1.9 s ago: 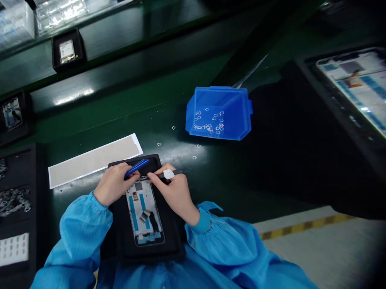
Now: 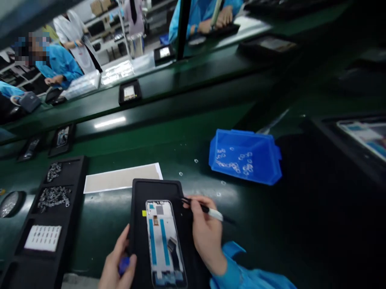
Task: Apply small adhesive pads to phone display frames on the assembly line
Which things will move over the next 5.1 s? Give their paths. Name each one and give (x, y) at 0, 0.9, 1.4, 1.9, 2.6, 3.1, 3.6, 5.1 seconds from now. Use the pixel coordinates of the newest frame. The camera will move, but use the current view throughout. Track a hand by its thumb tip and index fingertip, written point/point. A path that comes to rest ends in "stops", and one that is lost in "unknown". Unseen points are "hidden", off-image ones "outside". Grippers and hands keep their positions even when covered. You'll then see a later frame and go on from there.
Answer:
blue pen-like tool with pale tip: (124, 264) (108, 217) (100, 193) (82, 201) (66, 208) (61, 204) (109, 220) (108, 220)
black tweezers with white pad: (208, 210) (200, 205) (196, 202) (192, 201) (185, 192) (176, 200) (167, 209) (122, 202)
black tray with phone display frame: (164, 241) (79, 136) stops
black tray with phone display frame: (62, 139) (73, 148) (79, 153) (157, 233) (159, 238) stops

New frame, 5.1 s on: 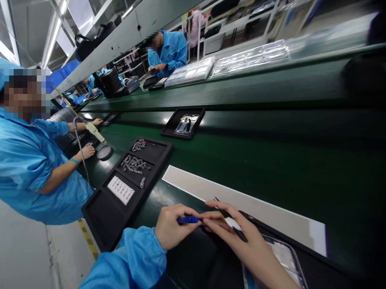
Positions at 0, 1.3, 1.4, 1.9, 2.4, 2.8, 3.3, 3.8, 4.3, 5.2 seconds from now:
blue pen-like tool with pale tip: (188, 220) (215, 233) (214, 230) (233, 237) (244, 228) (241, 221) (243, 213) (263, 241) (270, 246) (309, 281)
black tweezers with white pad: (231, 220) outside outside outside hidden outside (309, 232) outside outside outside
black tray with phone display frame: (271, 261) (271, 261) (271, 261) (271, 261) (271, 261) (271, 261) (271, 261) outside outside outside
left hand: (200, 222)/(200, 218) (238, 228)/(248, 252) (241, 227)/(245, 246) (263, 238)/(265, 254) (284, 243)/(273, 240) (262, 235)/(259, 227) (267, 231)/(254, 216) (287, 261)/(285, 249) (292, 262)/(294, 254) (324, 286)/(339, 285)
right hand: (206, 217)/(205, 205) (297, 269)/(299, 245) (304, 274)/(305, 249) (331, 288)/(340, 266) unknown

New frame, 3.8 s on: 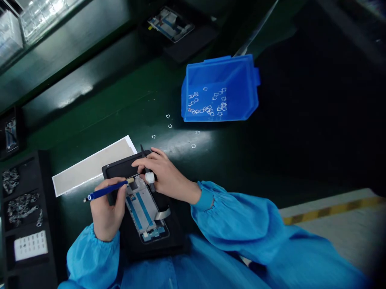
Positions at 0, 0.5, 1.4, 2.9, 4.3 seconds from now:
blue pen-like tool with pale tip: (109, 189) (112, 189) (125, 192) (140, 196) (141, 163)
black tweezers with white pad: (148, 170) (147, 171) (147, 170) (148, 172) (148, 137)
left hand: (123, 186)/(119, 181) (125, 184)/(122, 180) (133, 184)/(132, 181) (125, 191)/(132, 180) (137, 166)/(136, 151)
right hand: (147, 175)/(132, 169) (145, 175)/(132, 169) (145, 174)/(133, 169) (144, 173)/(132, 171) (133, 141)/(141, 142)

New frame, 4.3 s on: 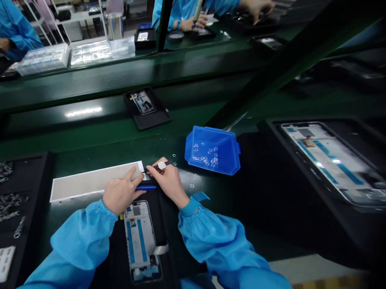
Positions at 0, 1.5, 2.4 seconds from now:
black tweezers with white pad: (159, 167) (163, 201) (164, 202)
left hand: (142, 190)/(142, 176) (137, 197)/(134, 199) (137, 197)/(134, 199)
right hand: (146, 166)/(152, 169) (149, 198)/(154, 205) (150, 197)/(154, 206)

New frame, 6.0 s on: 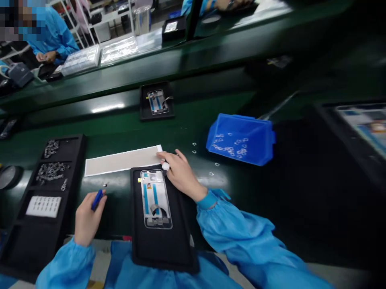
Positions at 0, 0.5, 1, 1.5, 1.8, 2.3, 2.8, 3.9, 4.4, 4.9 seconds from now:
blue pen-like tool with pale tip: (96, 201) (94, 189) (97, 189) (96, 190) (100, 189) (109, 189) (118, 186) (136, 194) (115, 200) (119, 198)
black tweezers with white pad: (165, 165) (160, 175) (125, 181) (120, 176) (125, 174) (140, 192) (154, 201) (169, 186) (167, 186) (175, 185)
left hand: (105, 198)/(104, 194) (105, 188)/(105, 185) (109, 189)/(108, 186) (110, 189)/(110, 186) (106, 188)/(107, 184) (124, 191)/(126, 187) (139, 194)/(138, 192) (141, 188)/(147, 187) (126, 196)/(135, 198) (134, 187)/(138, 190)
right hand: (166, 163)/(156, 157) (149, 173)/(144, 166) (121, 189)/(113, 180) (113, 187)/(109, 176) (115, 183)/(113, 170) (138, 190)/(119, 187) (144, 201)/(132, 199) (151, 196)/(153, 183) (151, 192)/(153, 181) (152, 183)/(160, 175)

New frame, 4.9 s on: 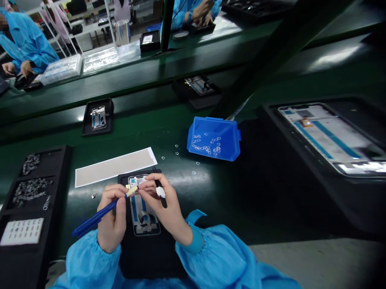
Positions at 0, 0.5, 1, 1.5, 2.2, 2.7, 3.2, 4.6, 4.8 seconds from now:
blue pen-like tool with pale tip: (105, 211) (107, 192) (99, 194) (104, 192) (110, 185) (112, 184) (117, 187) (140, 207) (139, 206)
black tweezers with white pad: (160, 189) (160, 186) (221, 145) (152, 232) (158, 233) (158, 181) (156, 190) (160, 187) (159, 187)
black tray with phone display frame: (147, 220) (147, 220) (147, 220) (145, 218) (146, 216) (150, 216) (152, 218) (156, 212) (156, 212)
left hand: (120, 196)/(124, 199) (119, 184)/(122, 188) (116, 188)/(111, 189) (118, 188)/(116, 185) (124, 186)/(119, 181) (126, 183)/(120, 180) (129, 187)/(125, 182) (143, 201)/(149, 196) (143, 200)/(150, 196)
right hand: (139, 190)/(145, 181) (142, 188)/(147, 179) (218, 146)/(212, 139) (144, 235)/(141, 231) (154, 232)/(147, 232) (156, 181)/(150, 176) (156, 192)/(148, 182) (161, 191)/(151, 184) (161, 191)/(151, 184)

